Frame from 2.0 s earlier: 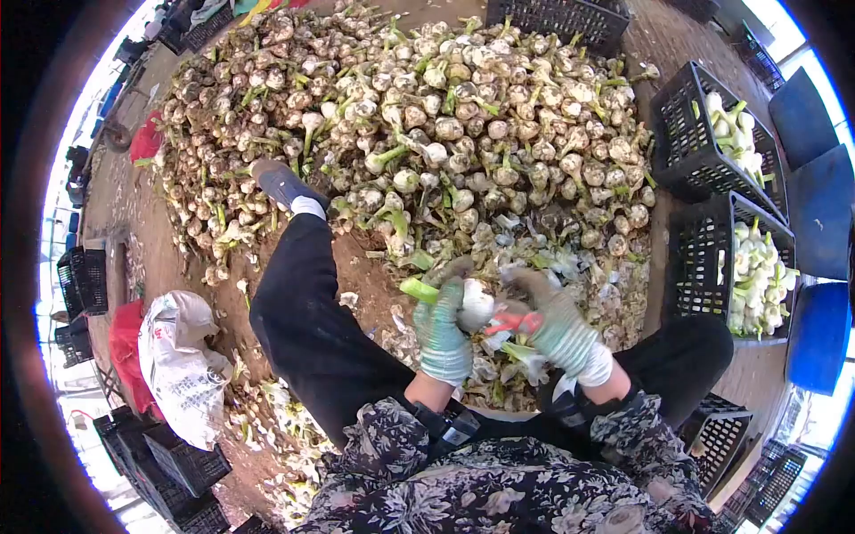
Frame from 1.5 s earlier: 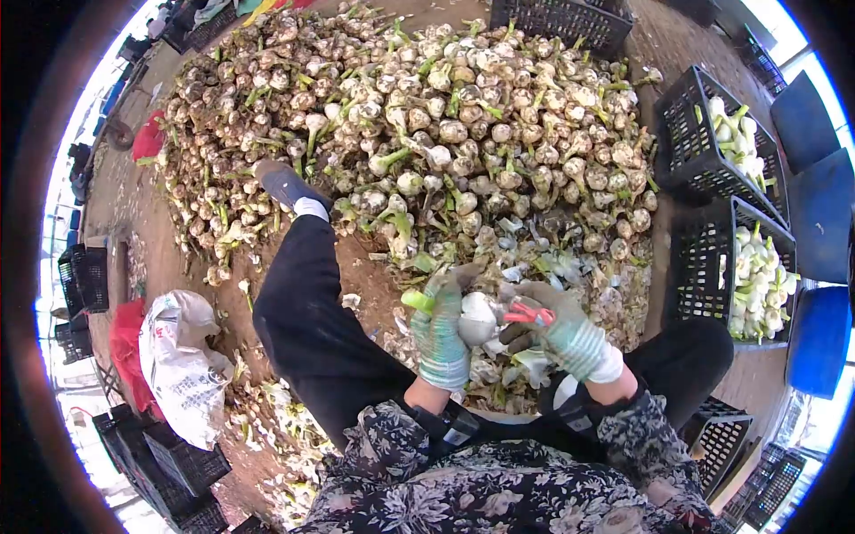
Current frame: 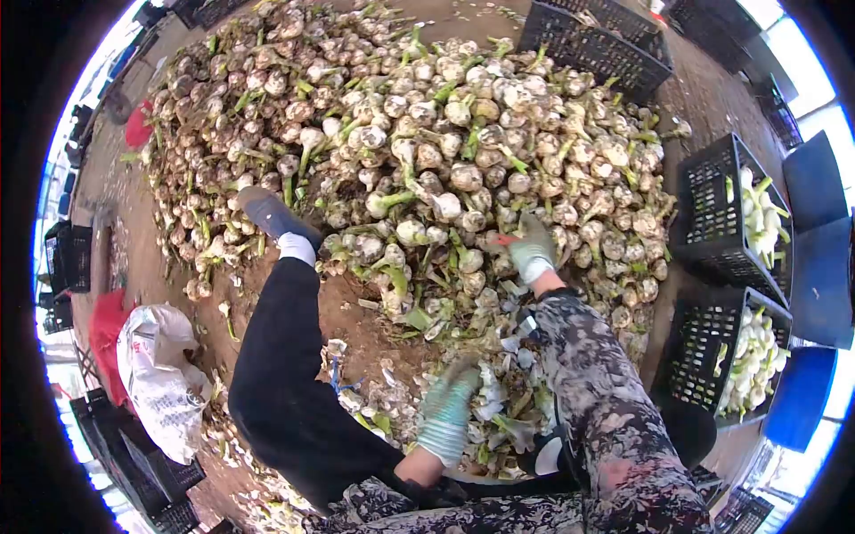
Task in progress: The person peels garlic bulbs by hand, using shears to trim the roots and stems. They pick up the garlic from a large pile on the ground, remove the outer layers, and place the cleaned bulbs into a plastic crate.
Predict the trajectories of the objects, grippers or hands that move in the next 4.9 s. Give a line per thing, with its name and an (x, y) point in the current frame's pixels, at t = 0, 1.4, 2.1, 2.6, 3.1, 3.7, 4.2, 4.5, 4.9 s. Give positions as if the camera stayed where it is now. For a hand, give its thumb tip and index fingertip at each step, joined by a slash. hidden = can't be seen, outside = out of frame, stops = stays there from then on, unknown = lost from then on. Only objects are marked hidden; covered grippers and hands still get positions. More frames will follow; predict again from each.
red-handled shears: (504, 240) (550, 441) (576, 438) (546, 433) (566, 435) (550, 450) (566, 424) (552, 431) (564, 441)
left hand: (469, 374)/(475, 359) (517, 459)/(503, 407) (508, 462)/(522, 415) (514, 469)/(514, 404) (526, 473)/(524, 409) (523, 471)/(528, 410) (518, 469)/(522, 408) (530, 467)/(532, 412) (522, 470)/(527, 412)
right hand: (510, 242)/(528, 223) (547, 447)/(547, 407) (568, 445)/(560, 419) (543, 427)/(550, 402) (549, 441)/(540, 405) (544, 448)/(553, 428) (560, 419)/(558, 406) (542, 441)/(539, 408) (560, 443)/(543, 418)

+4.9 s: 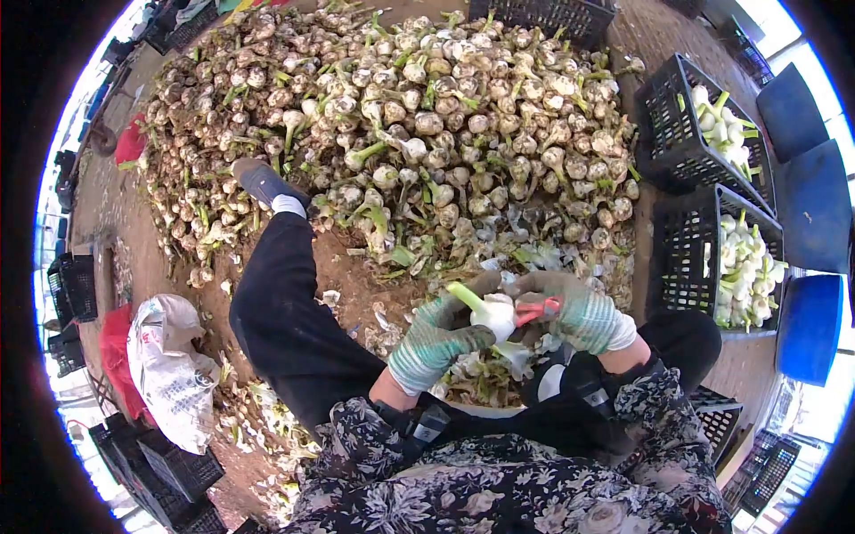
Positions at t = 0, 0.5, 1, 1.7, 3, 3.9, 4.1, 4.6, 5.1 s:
red-handled shears: (536, 310) (531, 306) (520, 326) (500, 278) (712, 184) (556, 284) (555, 301) (526, 294) (514, 308)
garlic bulb with green stem: (493, 316) (488, 306) (491, 306) (464, 301) hidden hidden hidden hidden hidden
garlic bulb with green stem: hidden hidden hidden hidden hidden (506, 304) (493, 293) (496, 293) (479, 291)
left hand: (494, 340)/(491, 282) (497, 330)/(478, 271) (497, 331)/(476, 267) (444, 281)/(447, 248) (424, 270)/(438, 263) (479, 295)/(503, 277) (511, 314)/(487, 270) (512, 319)/(486, 272) (476, 298)/(472, 269)
right hand: (527, 304)/(512, 292) (517, 308)/(522, 301) (522, 314)/(529, 302) (495, 281)/(500, 264) (711, 180)/(717, 152) (544, 274)/(528, 261) (537, 310)/(533, 274) (526, 289)/(524, 261) (518, 296)/(507, 278)

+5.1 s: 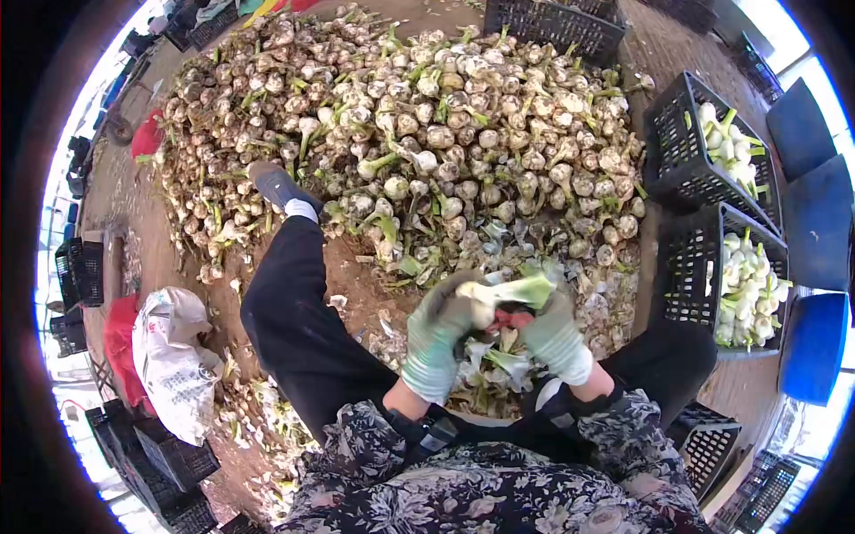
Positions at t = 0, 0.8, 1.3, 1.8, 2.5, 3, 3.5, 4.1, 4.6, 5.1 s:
red-handled shears: (512, 319) (503, 299) (517, 310) (523, 327) (529, 297) (521, 323) (511, 326) (507, 330) (493, 341) (495, 344)
garlic bulb with green stem: (478, 300) (475, 303) (491, 305) (476, 291) (479, 313) (486, 312) (487, 315) (478, 307) (475, 314) (476, 318)
left hand: (474, 307)/(472, 279) (493, 317)/(471, 278) (472, 300)/(490, 290) (491, 316)/(470, 262) (487, 349)/(488, 294) (501, 341)/(493, 288) (495, 347)/(491, 291) (488, 329)/(468, 275) (458, 290)/(458, 263) (459, 284)/(455, 261)
right hand: (516, 307)/(506, 289) (501, 306)/(500, 289) (511, 315)/(511, 300) (519, 321)/(509, 299) (521, 294)/(510, 284) (505, 312)/(502, 303) (524, 315)/(519, 304) (501, 327)/(503, 302) (489, 320)/(494, 300) (492, 333)/(495, 309)

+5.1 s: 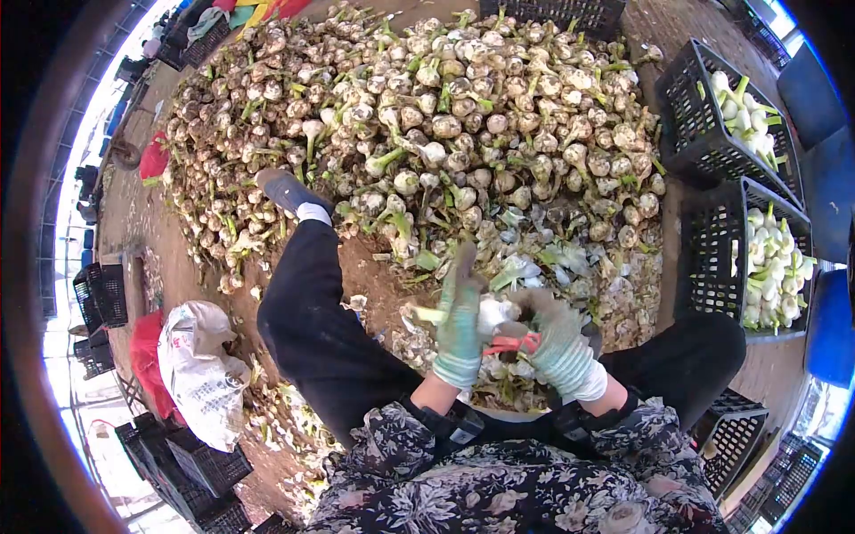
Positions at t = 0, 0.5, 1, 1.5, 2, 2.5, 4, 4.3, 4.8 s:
red-handled shears: (512, 344) (548, 298) (488, 353) (481, 354) (555, 289) (486, 356) hidden (564, 329) (572, 325)
garlic bulb with green stem: (492, 316) (498, 314) (490, 321) (473, 313) (465, 326) (487, 319) hidden hidden hidden
garlic bulb with green stem: hidden hidden hidden hidden hidden hidden (518, 301) (506, 329) (551, 346)
left hand: (471, 283)/(467, 258) (467, 286)/(472, 254) (469, 288)/(458, 257) (444, 272)/(438, 250) (442, 267)/(473, 252) (456, 279)/(469, 258) (481, 288)/(519, 284) (520, 346)/(487, 287) (577, 379)/(538, 313)
right hand: (508, 333)/(511, 306) (546, 304)/(522, 295) (478, 347)/(498, 284) (479, 337)/(495, 293) (552, 279)/(527, 278) (488, 343)/(488, 280) (513, 325)/(534, 267) (543, 340)/(533, 298) (586, 323)/(551, 297)

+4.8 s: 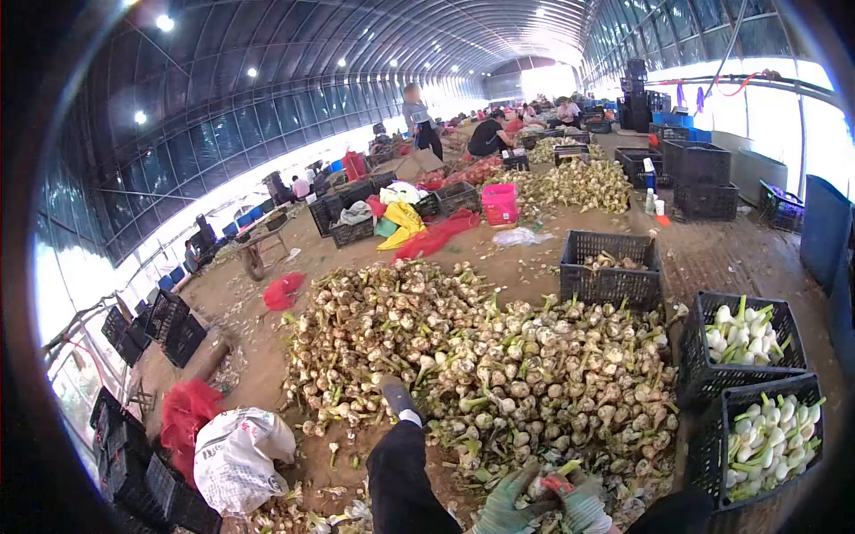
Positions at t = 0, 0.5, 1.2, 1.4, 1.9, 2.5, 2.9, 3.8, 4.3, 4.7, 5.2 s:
red-handled shears: (557, 485) (557, 485) (560, 478) (553, 490) (566, 475) (549, 491) (553, 493) (543, 487) (571, 469) (566, 470) (539, 501)
garlic bulb with green stem: (541, 489) (532, 485) (539, 477) (533, 481) (527, 473) (529, 488) (529, 491) (527, 479) (512, 477) (512, 481) (521, 496)
left hand: (550, 500)/(535, 466) (547, 498)/(533, 461) (526, 470)/(532, 455) (531, 478)/(530, 456) (534, 484)/(525, 460) (533, 506)/(538, 470) (532, 508)/(537, 469) (532, 493)/(527, 457) (511, 459)/(516, 442) (508, 462)/(515, 452) (524, 478)/(539, 467)
right hand: (563, 480)/(549, 472) (551, 482)/(536, 478) (559, 476)/(554, 469) (560, 478)/(555, 469) (567, 465)/(569, 461) (542, 486)/(545, 470) (544, 490)/(538, 482) (537, 488)/(545, 469) (554, 475)/(552, 467) (559, 471)/(562, 460) (541, 498)/(535, 476)

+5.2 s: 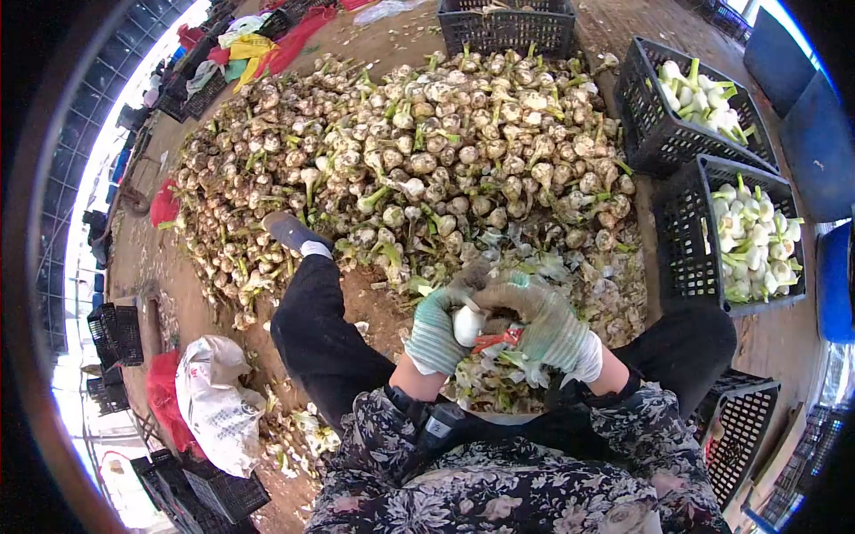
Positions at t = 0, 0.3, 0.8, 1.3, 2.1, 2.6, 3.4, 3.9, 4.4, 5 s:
red-handled shears: (497, 340) (513, 359) (656, 149) (512, 195) (511, 299) (516, 308) (542, 290) (532, 315) (528, 306) (527, 316)
garlic bulb with green stem: (469, 324) (454, 304) hidden hidden hidden hidden hidden hidden hidden hidden
garlic bulb with green stem: hidden hidden hidden (493, 210) (473, 301) (471, 300) (479, 283) (459, 296) (475, 309) (491, 309)
left hand: (463, 297)/(480, 272) (442, 279)/(460, 256) (412, 267)/(418, 259) (422, 262)/(435, 258) (483, 329)/(450, 277) (488, 321)/(459, 279) (456, 296)/(481, 269) (478, 322)/(457, 267) (487, 336)/(478, 283) (504, 339)/(480, 274)
right hand: (498, 332)/(477, 300) (508, 373)/(503, 332) (631, 149)/(613, 144) (506, 193)/(509, 184) (501, 302)/(501, 277) (519, 303)/(505, 284) (535, 288)/(519, 271) (529, 293)/(530, 269) (517, 311)/(501, 293) (506, 306)/(504, 282)

